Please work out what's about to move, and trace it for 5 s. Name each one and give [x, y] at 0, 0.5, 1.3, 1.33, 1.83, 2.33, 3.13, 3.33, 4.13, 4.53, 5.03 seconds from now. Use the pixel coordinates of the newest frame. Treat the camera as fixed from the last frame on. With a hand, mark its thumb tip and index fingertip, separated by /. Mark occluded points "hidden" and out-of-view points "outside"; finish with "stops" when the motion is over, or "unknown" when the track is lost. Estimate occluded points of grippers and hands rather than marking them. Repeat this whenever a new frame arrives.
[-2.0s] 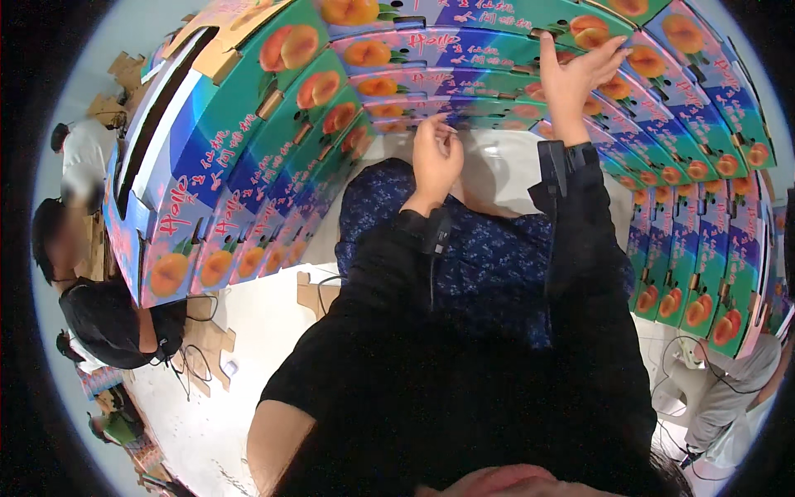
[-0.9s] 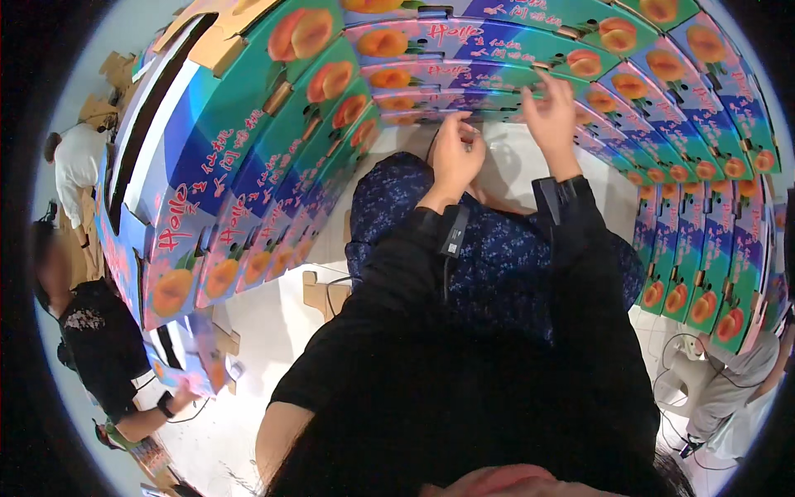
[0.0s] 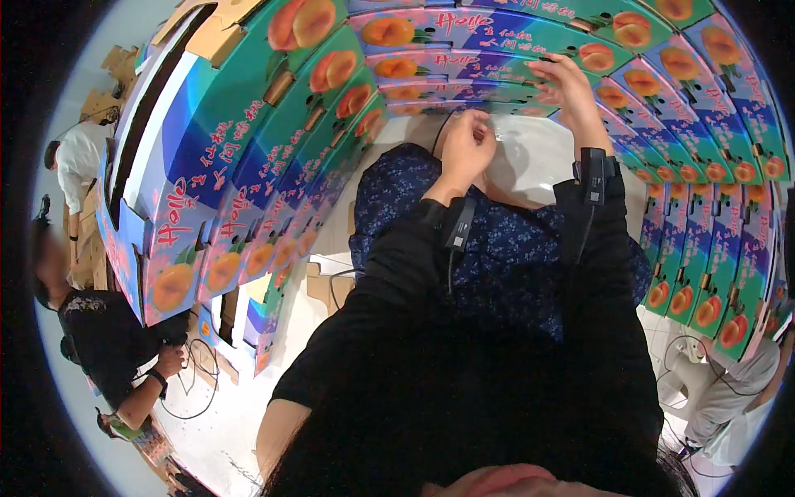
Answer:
peach-printed cardboard gift box: [246, 318] [246, 318] [240, 310] [239, 310] [263, 321] stops
left hand: [490, 134]/[486, 118] [503, 172]/[497, 164] [277, 295]/[235, 282] [278, 295]/[235, 283] [295, 314]/[254, 308] [304, 315]/[263, 312] [303, 310]/[261, 307] [303, 310]/[261, 307] [303, 309]/[262, 307] [304, 313]/[259, 311] [284, 280]/[247, 271]
right hand: [548, 61]/[541, 54] [556, 143]/[549, 130] [560, 192]/[563, 192] [559, 192]/[562, 192] [555, 198]/[558, 194] [553, 197]/[556, 193] [545, 197]/[548, 192] [544, 197]/[546, 192] [540, 198]/[543, 191] [473, 148]/[471, 132] [391, 123]/[397, 110]

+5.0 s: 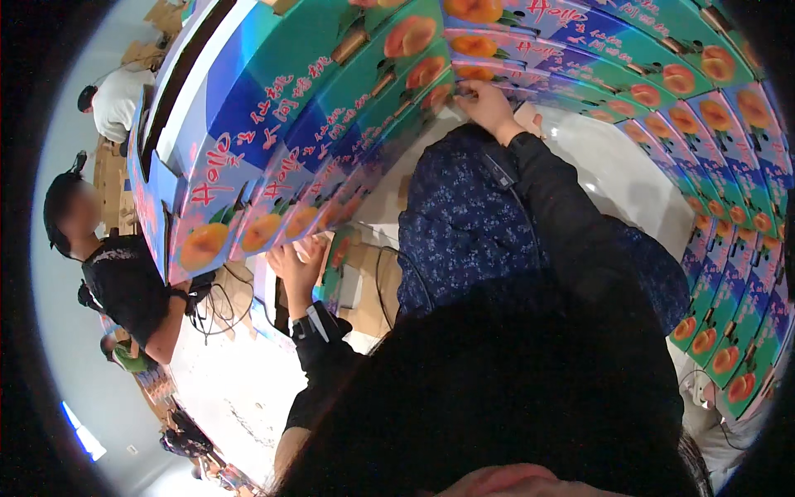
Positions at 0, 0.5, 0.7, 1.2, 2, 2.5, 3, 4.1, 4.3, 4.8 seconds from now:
left hand: [321, 246]/[283, 233] [341, 225]/[330, 214] [347, 222]/[338, 214] [330, 225]/[318, 218] [336, 220]/[326, 214] [333, 225]/[333, 214] [336, 223]/[326, 211] [330, 254]/[289, 242] stops
right hand: [452, 99]/[459, 87] [452, 99]/[452, 91] [460, 106]/[455, 86] [440, 110]/[435, 88] [438, 90]/[436, 95] [438, 99]/[435, 95] [457, 102]/[449, 98] [608, 189]/[607, 180] [599, 194]/[601, 183] [594, 198]/[597, 186]

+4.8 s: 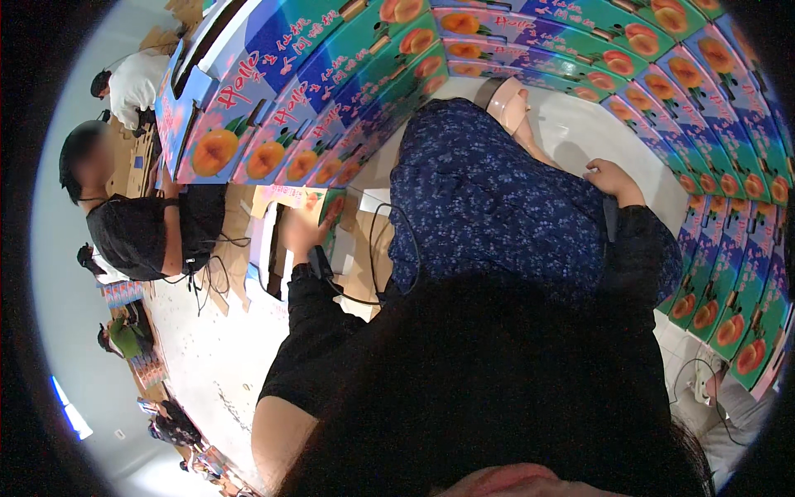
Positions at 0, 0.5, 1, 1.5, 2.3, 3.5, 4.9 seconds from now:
left hand: [330, 220]/[288, 206] [328, 226]/[286, 207] [334, 204]/[322, 179] [292, 119]/[280, 105] [280, 89]/[222, 69] [269, 74]/[216, 88] [310, 80]/[227, 54]
right hand: [586, 177]/[589, 167] [580, 175]/[584, 163] [581, 176]/[585, 165] [581, 170]/[584, 159] [577, 179]/[579, 176] [574, 178]/[577, 178] [571, 174]/[575, 167]

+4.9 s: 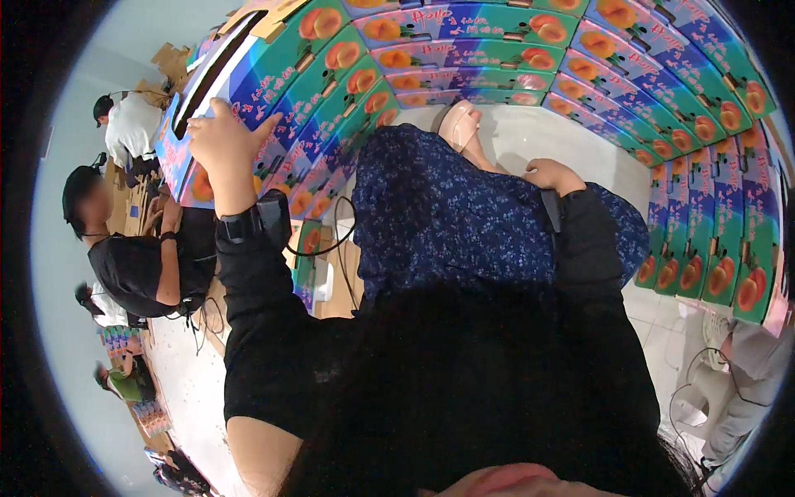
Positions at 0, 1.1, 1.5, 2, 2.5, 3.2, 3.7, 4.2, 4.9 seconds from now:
left hand: [277, 121]/[213, 102] [276, 111]/[215, 95] [274, 109]/[214, 96] [272, 110]/[210, 97] [275, 103]/[218, 89] [271, 109]/[213, 95] unknown
right hand: [524, 175]/[529, 170] [509, 167]/[528, 170] [506, 170]/[526, 173] [506, 166]/[526, 170] [537, 169]/[556, 166] [538, 168]/[554, 163] [527, 172]/[542, 171] [516, 169]/[534, 174] [496, 180]/[514, 178]

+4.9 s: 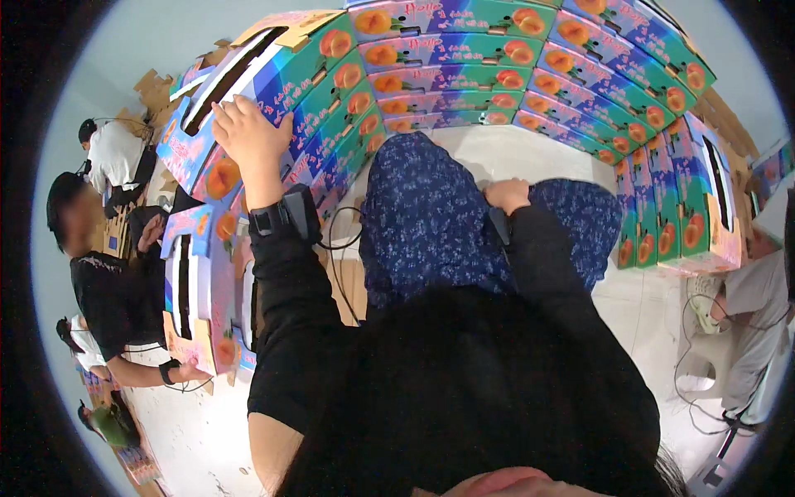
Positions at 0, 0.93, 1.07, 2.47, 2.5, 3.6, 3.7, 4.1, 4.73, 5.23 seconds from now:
peach-printed cardboard gift box: [199, 286] [199, 286] [245, 300] [64, 265] [66, 254] [396, 88] [417, 103] [444, 124] [560, 149] [596, 156]
right hand: [481, 190]/[496, 189] [488, 194]/[503, 198] [489, 194]/[503, 198] [481, 192]/[495, 195] [479, 192]/[495, 195] [483, 170]/[489, 173] [502, 159]/[496, 165] [534, 219]/[539, 140] [598, 242]/[590, 216] [646, 239]/[635, 208]

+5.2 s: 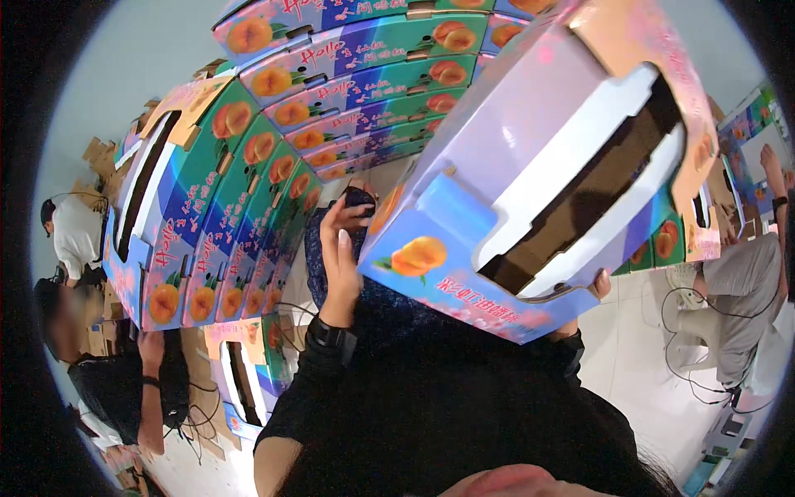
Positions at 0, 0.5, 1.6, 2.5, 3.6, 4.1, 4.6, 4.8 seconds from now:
peach-printed cardboard gift box: [547, 186] [720, 202] [698, 181] [696, 185] [698, 177] stops
left hand: [353, 228]/[348, 199] [384, 240]/[386, 240] [397, 247]/[391, 251] [400, 248]/[393, 251] [400, 248]/[394, 251] [367, 248]/[362, 251] [245, 330]/[225, 340] [241, 339]/[225, 354]
right hand: [611, 274]/[597, 236] [721, 266]/[722, 241] [702, 140]/[675, 133] [722, 273]/[722, 263] [728, 261]/[723, 256] [495, 204]/[486, 177] [465, 213]/[473, 207] [454, 222]/[465, 219]

